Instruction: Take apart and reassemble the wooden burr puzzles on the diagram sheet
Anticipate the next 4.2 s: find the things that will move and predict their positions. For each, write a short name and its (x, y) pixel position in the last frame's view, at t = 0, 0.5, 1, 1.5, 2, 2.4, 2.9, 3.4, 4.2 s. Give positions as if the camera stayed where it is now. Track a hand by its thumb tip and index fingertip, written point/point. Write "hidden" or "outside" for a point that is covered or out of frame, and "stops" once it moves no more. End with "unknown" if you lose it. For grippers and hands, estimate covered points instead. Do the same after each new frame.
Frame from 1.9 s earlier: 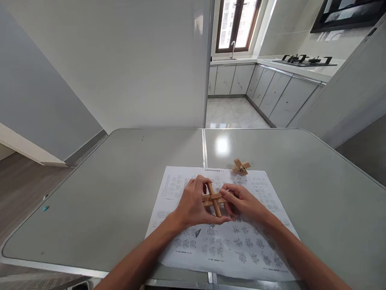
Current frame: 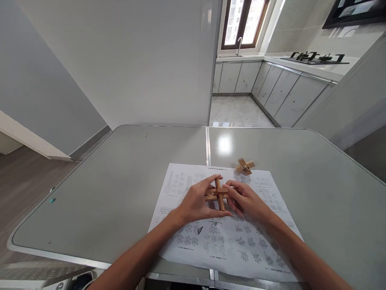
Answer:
brown wooden slat with side-opening slot: (221, 191) (221, 191) (228, 197) (225, 197) (225, 201) (201, 179) hidden hidden hidden
brown wooden slat with side-opening slot: (212, 196) (213, 194) (218, 190) (218, 183) (221, 178) (224, 176) (222, 177) (220, 180) (221, 186)
brown wooden slat with closed slot: (220, 195) (220, 195) (221, 186) (222, 180) (226, 179) (229, 178) (227, 178) (225, 181) (222, 185)
left hand: (232, 222)/(224, 178) (234, 222)/(225, 178) (231, 210)/(230, 197) (227, 201)/(227, 196) (229, 206)/(228, 201) (200, 170)/(202, 179) (194, 170)/(193, 175) (199, 172)/(198, 171) (214, 176)/(214, 180)
right hand: (224, 185)/(227, 198) (223, 183)/(224, 190) (227, 179)/(227, 187) (230, 177)/(230, 183) (234, 174)/(236, 181) (237, 172)/(238, 179) (236, 173)/(237, 180) (234, 175)/(234, 182) (233, 183)/(219, 173)

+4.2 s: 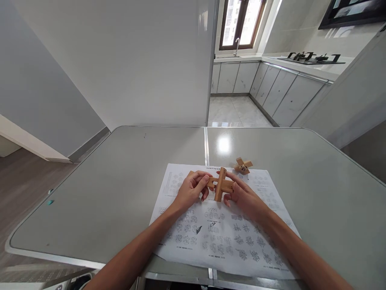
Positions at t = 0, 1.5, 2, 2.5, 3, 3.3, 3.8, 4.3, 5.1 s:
brown wooden slat with side-opening slot: (219, 185) (211, 179) (215, 187) (216, 190) (212, 189) (206, 182) (205, 179) (201, 179) (193, 180)
brown wooden slat with closed slot: (220, 184) (228, 183) (225, 182) (227, 184) (226, 197) (224, 197) (216, 191) (209, 180) (203, 182)
left hand: (211, 176)/(212, 180) (205, 174)/(205, 178) (212, 188)/(209, 183) (213, 194)/(214, 190) (212, 198)/(215, 196) (210, 197)/(215, 196) (222, 208)/(220, 205) (204, 192)/(212, 193) (213, 203)/(209, 213)
right hand: (231, 182)/(217, 173) (227, 177)/(229, 185) (223, 181)/(225, 188) (224, 182)/(225, 173) (224, 182)/(226, 186) (223, 183)/(224, 185) (225, 183)/(223, 180) (225, 184)/(223, 180) (224, 185)/(222, 184)

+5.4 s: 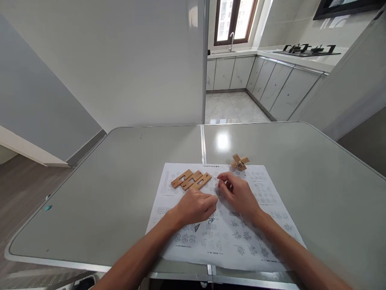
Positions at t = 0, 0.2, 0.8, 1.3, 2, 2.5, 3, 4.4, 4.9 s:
pale notched wooden block: (238, 161) (238, 161) (238, 161) (235, 160) (234, 160) (220, 170) (211, 184) (209, 186) (213, 189)
pale notched wooden block: (244, 161) (244, 161) (244, 161) (241, 162) (237, 165) (215, 171) (215, 182) (214, 184) (218, 185)
pale wooden block with narrow notch: (240, 165) (240, 165) (240, 165) (237, 166) (231, 163) (223, 174) (207, 185) stops
left hand: (210, 200)/(206, 211) (210, 201)/(206, 211) (208, 200)/(203, 213) (209, 203)/(204, 214) (208, 202)/(205, 213) (211, 189)/(205, 188) (217, 192)/(211, 173) (219, 197)/(212, 176) (222, 201)/(213, 177)
right hand: (221, 182)/(219, 181) (222, 180)/(220, 175) (227, 174)/(228, 165) (231, 170)/(235, 161) (232, 166)/(233, 163) (229, 165)/(225, 172) (219, 182)/(214, 182) (215, 190)/(216, 197) (214, 190)/(213, 195)

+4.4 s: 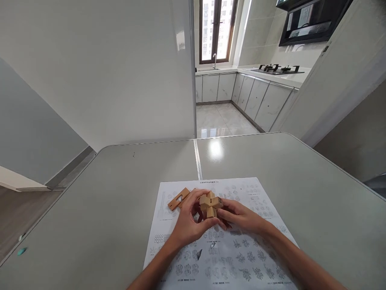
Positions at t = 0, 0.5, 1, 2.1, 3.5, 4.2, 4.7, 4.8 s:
pale notched wooden block: (210, 205) (213, 208) (212, 207) (213, 206) (207, 196) (210, 210) (202, 197) (199, 196)
pale notched wooden block: (215, 202) (217, 204) (218, 203) (220, 203) (219, 203) (223, 184) (217, 190) (214, 194)
pale wooden block with narrow notch: (205, 204) (206, 206) (207, 209) (208, 208) (232, 213) (236, 199) hidden hidden
left hand: (222, 220)/(212, 196) (225, 223)/(213, 197) (225, 222)/(211, 197) (226, 222)/(211, 196) (216, 207)/(204, 188) (213, 220)/(216, 197) (200, 204)/(208, 191) (199, 204)/(205, 189)
right hand: (217, 211)/(218, 219) (216, 211)/(215, 216) (214, 207)/(210, 205) (220, 211)/(214, 198) (225, 200)/(218, 206) (232, 185)/(229, 191) (226, 191)/(223, 195) (223, 194)/(221, 197)

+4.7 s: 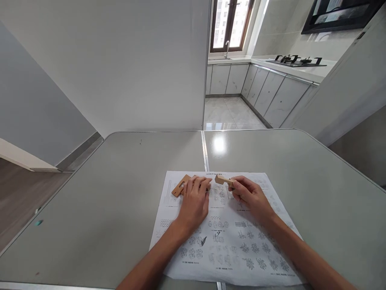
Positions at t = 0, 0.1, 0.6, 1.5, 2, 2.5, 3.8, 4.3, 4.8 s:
pale notched wooden block: (223, 180) (220, 184) (217, 193) (210, 194) (209, 193) stops
pale wooden block with narrow notch: hidden hidden hidden (237, 199) (235, 196) (230, 198) (217, 197) (219, 194) (212, 196)
left hand: (205, 193)/(213, 181) (204, 193)/(211, 178) (218, 198)/(218, 194) (208, 195)/(208, 195) (209, 195)/(209, 192) (209, 194)/(209, 189) (216, 198)/(214, 196) (216, 198)/(214, 194) (214, 197)/(211, 197)
right hand: (233, 182)/(229, 186) (230, 184)/(227, 188) (222, 193)/(221, 193) (233, 180)/(228, 187) (228, 183)/(227, 188) (224, 189)/(223, 195) (223, 192)/(220, 191) (222, 192)/(222, 196) (220, 195)/(216, 190)

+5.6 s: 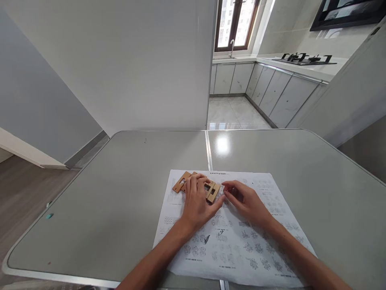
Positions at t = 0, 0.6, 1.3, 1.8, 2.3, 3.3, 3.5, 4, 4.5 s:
left hand: (220, 195)/(211, 184) (177, 169)/(176, 170) (179, 176)/(180, 178) (179, 177)/(180, 177) (181, 178)/(180, 178) (185, 182)/(182, 178) (184, 182)/(181, 177) (184, 183)/(180, 178) (180, 177)/(180, 177)
right hand: (226, 191)/(221, 187) (230, 187)/(227, 190) (229, 188)/(227, 191) (229, 190)/(228, 193) (228, 189)/(227, 192) (228, 188)/(226, 192) (229, 186)/(227, 190) stops

